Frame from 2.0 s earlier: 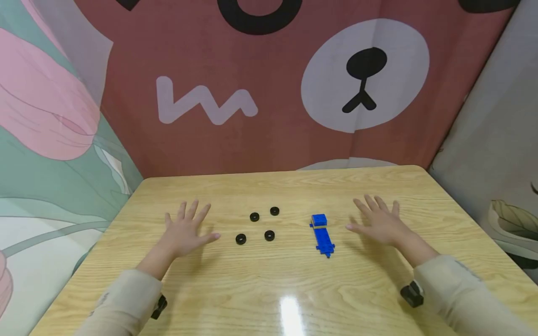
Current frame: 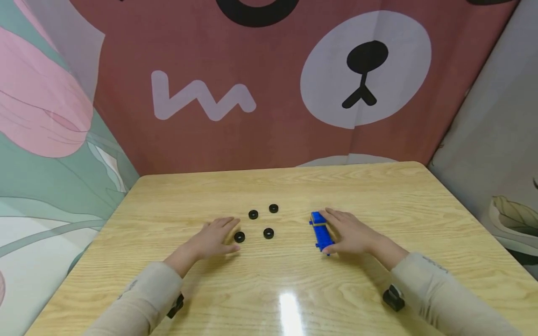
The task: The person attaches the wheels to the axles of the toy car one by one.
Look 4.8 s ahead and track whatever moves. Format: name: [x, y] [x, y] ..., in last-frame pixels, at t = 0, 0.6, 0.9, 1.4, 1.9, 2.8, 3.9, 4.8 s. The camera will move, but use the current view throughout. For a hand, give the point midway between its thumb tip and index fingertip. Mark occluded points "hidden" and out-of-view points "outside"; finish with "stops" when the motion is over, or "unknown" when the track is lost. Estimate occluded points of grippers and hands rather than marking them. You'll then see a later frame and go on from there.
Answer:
blue and yellow toy car body: [322, 232] [322, 231] [321, 231] [320, 230] [320, 229] [316, 227] [309, 229] [305, 227]
small black toy wheel: [240, 237] [239, 237] [239, 237] [238, 237] [239, 237] [255, 230] [278, 230] [290, 234]
left hand: [242, 233] [247, 240] [245, 240] [245, 240] [244, 240] [260, 231] [281, 231] [294, 236]
right hand: [324, 231] [323, 234] [322, 234] [320, 232] [319, 231] [317, 228] [311, 230] [306, 228]

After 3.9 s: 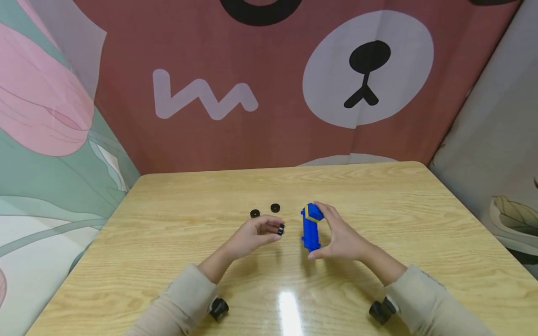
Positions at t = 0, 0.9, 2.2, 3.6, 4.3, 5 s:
small black toy wheel: [281, 230] [293, 233] [297, 235] [296, 239] [297, 240] [299, 242]
left hand: [284, 230] [297, 235] [301, 236] stops

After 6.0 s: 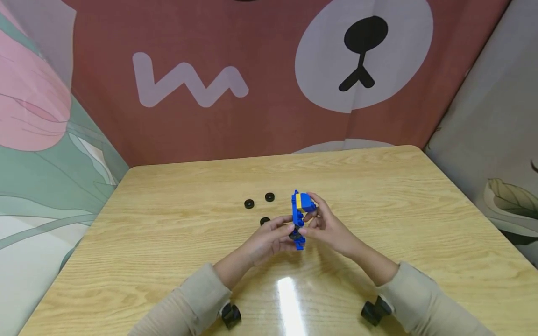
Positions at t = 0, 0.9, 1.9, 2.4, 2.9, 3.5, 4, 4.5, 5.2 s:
right hand: [306, 211] [305, 211] [305, 212] [304, 212] [304, 212] [306, 211] [307, 212] [309, 216] [303, 225]

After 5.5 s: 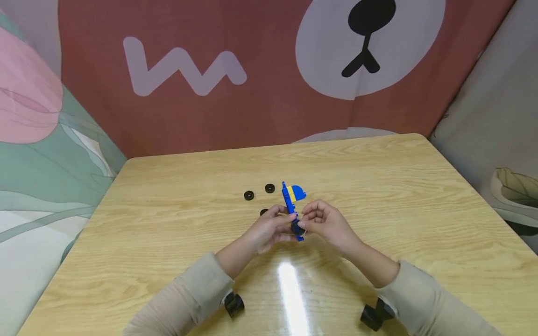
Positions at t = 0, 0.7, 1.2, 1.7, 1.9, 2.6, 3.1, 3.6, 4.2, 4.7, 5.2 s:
left hand: [297, 214] [297, 215] [297, 214] [298, 216] [297, 218] [298, 218] [295, 220] [296, 221] [293, 220] [294, 223] [295, 228]
right hand: [303, 219] [300, 227] [300, 228] [300, 228] [300, 228] [303, 226] [301, 223] [301, 224] [299, 222] [308, 209] [311, 203]

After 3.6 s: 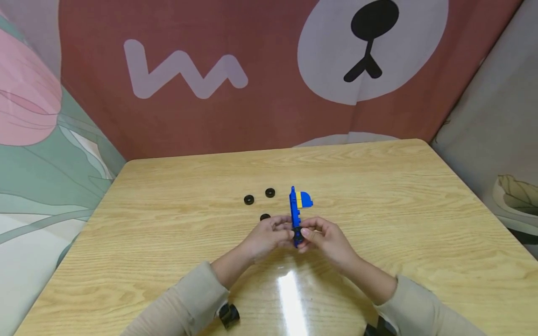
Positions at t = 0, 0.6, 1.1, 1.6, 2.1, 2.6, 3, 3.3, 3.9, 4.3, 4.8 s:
blue and yellow toy car body: [296, 215] [294, 213] [294, 216] [298, 221] [297, 224] [298, 224] stops
left hand: [297, 228] [294, 226] [295, 230] [296, 235] [295, 234] [291, 234] [281, 228] [272, 224] stops
right hand: [302, 230] [300, 229] [310, 216] [312, 209] [307, 210] [308, 212] stops

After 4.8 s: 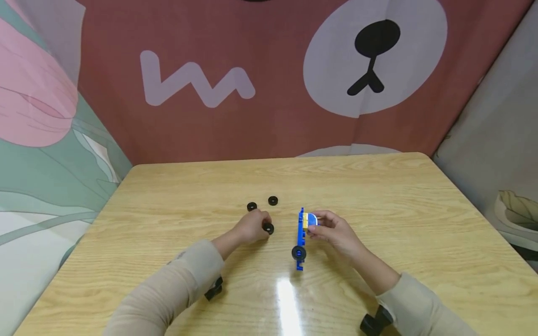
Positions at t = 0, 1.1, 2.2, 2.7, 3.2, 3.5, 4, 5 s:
small black toy wheel: [298, 253] [298, 255] [294, 259] [294, 260] stops
small black toy wheel: [268, 228] [278, 223] [291, 222] [293, 223] [295, 224] [294, 225] [297, 226] [299, 228]
left hand: [272, 230] [282, 224] [294, 223] [297, 224] [298, 225] [298, 226] [300, 226] [303, 228]

